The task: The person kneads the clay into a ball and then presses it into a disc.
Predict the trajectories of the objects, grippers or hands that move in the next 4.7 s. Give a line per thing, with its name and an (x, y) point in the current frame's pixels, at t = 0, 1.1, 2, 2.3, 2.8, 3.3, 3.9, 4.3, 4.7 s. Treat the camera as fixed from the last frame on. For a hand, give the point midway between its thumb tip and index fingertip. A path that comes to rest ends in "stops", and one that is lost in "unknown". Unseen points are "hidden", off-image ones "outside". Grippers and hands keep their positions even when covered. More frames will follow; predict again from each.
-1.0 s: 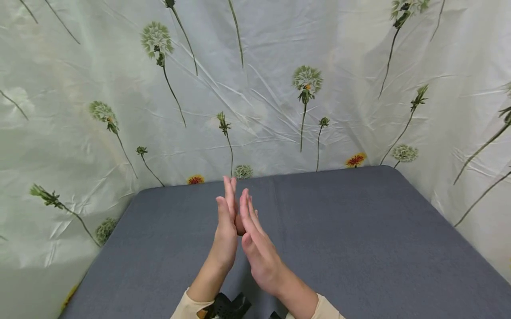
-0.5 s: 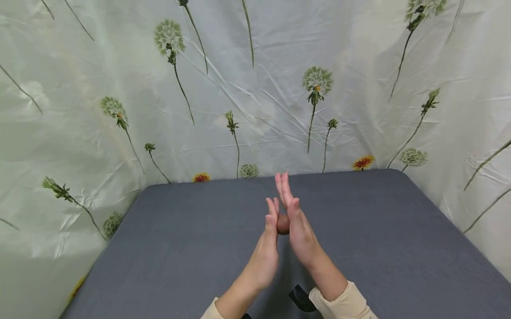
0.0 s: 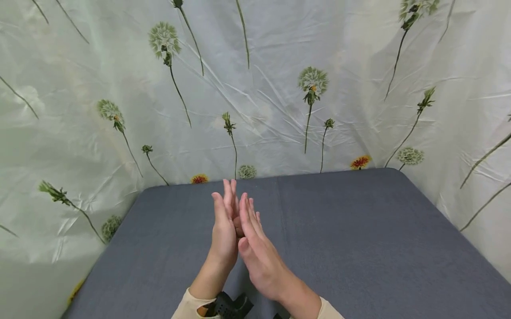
brown clay ball: (240, 227) hidden (270, 224) (249, 225) (269, 224) (267, 225) (248, 224) (267, 222) (245, 223)
left hand: (219, 186) (247, 192) (244, 197) (226, 188) (247, 198) (244, 195) (224, 187) (240, 195) (220, 187)
right hand: (240, 216) (260, 200) (280, 192) (264, 205) (277, 194) (276, 195) (260, 201) (272, 194) (257, 204)

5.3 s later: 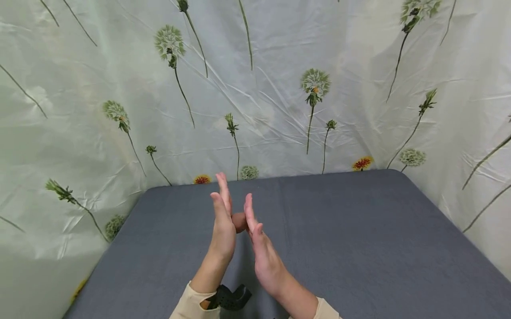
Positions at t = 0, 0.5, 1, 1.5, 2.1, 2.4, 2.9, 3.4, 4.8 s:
brown clay ball: (239, 222) (245, 223) (273, 221) (261, 222) (249, 221) (271, 220) (249, 221) (256, 221) (269, 221)
left hand: (214, 183) (216, 184) (251, 195) (240, 190) (231, 186) (249, 192) (227, 184) (232, 185) (247, 193)
right hand: (253, 207) (256, 205) (276, 191) (266, 196) (258, 203) (273, 191) (256, 202) (263, 198) (272, 192)

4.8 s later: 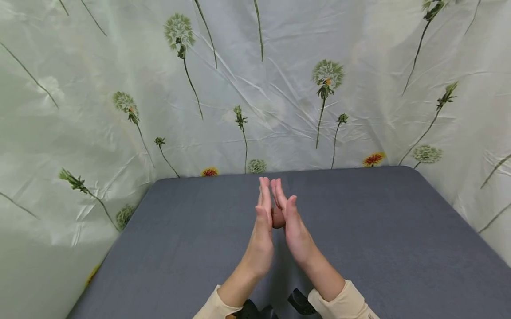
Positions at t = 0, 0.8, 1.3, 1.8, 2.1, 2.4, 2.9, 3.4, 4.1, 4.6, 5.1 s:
brown clay ball: (278, 217) (269, 218) (279, 219) (280, 217) (275, 218) (269, 217) (265, 219) (289, 218) (268, 219) (275, 218) (275, 219)
left hand: (256, 188) (248, 186) (257, 190) (260, 192) (257, 189) (250, 185) (243, 182) (268, 197) (249, 187) (255, 189) (255, 188)
right hand: (281, 187) (274, 192) (280, 189) (283, 187) (280, 188) (275, 192) (272, 194) (289, 183) (272, 194) (277, 191) (276, 191)

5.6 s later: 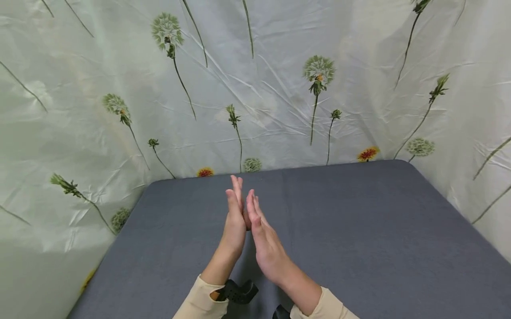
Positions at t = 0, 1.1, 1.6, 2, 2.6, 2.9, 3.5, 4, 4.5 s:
brown clay ball: (248, 220) (276, 218) (266, 216) (261, 217) (263, 217) (255, 219) (249, 218) (250, 218) (259, 220)
left hand: (228, 181) (255, 191) (242, 187) (237, 184) (238, 184) (233, 183) (228, 180) (227, 181) (237, 185)
right hand: (252, 202) (276, 185) (269, 188) (264, 191) (265, 190) (260, 195) (257, 197) (257, 197) (265, 195)

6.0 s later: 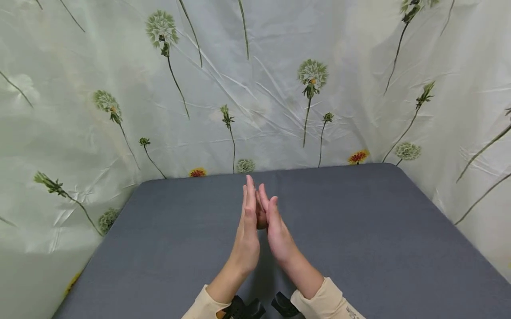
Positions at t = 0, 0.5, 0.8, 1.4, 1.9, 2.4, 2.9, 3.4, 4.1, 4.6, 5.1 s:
brown clay ball: (261, 219) (257, 218) (254, 214) (262, 214) (266, 215) (245, 214) (273, 215) (254, 212) (253, 216) (249, 215) (271, 215)
left hand: (242, 188) (241, 188) (232, 183) (242, 186) (247, 188) (224, 176) (259, 194) (236, 187) (237, 186) (226, 181) (253, 194)
right hand: (262, 191) (259, 191) (262, 191) (267, 187) (269, 187) (253, 196) (272, 184) (260, 192) (259, 197) (256, 198) (272, 187)

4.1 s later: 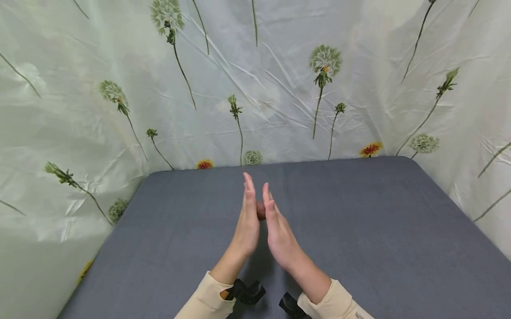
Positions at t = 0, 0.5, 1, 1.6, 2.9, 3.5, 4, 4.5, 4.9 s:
brown clay ball: (261, 211) (257, 210) (280, 210) (250, 208) (273, 207) (276, 207) (254, 208) (261, 213) (279, 216)
left hand: (245, 180) (233, 175) (261, 189) (228, 172) (254, 179) (254, 181) (232, 171) (247, 178) (258, 183)
right hand: (267, 191) (265, 192) (281, 181) (259, 194) (273, 184) (279, 179) (254, 198) (255, 210) (273, 214)

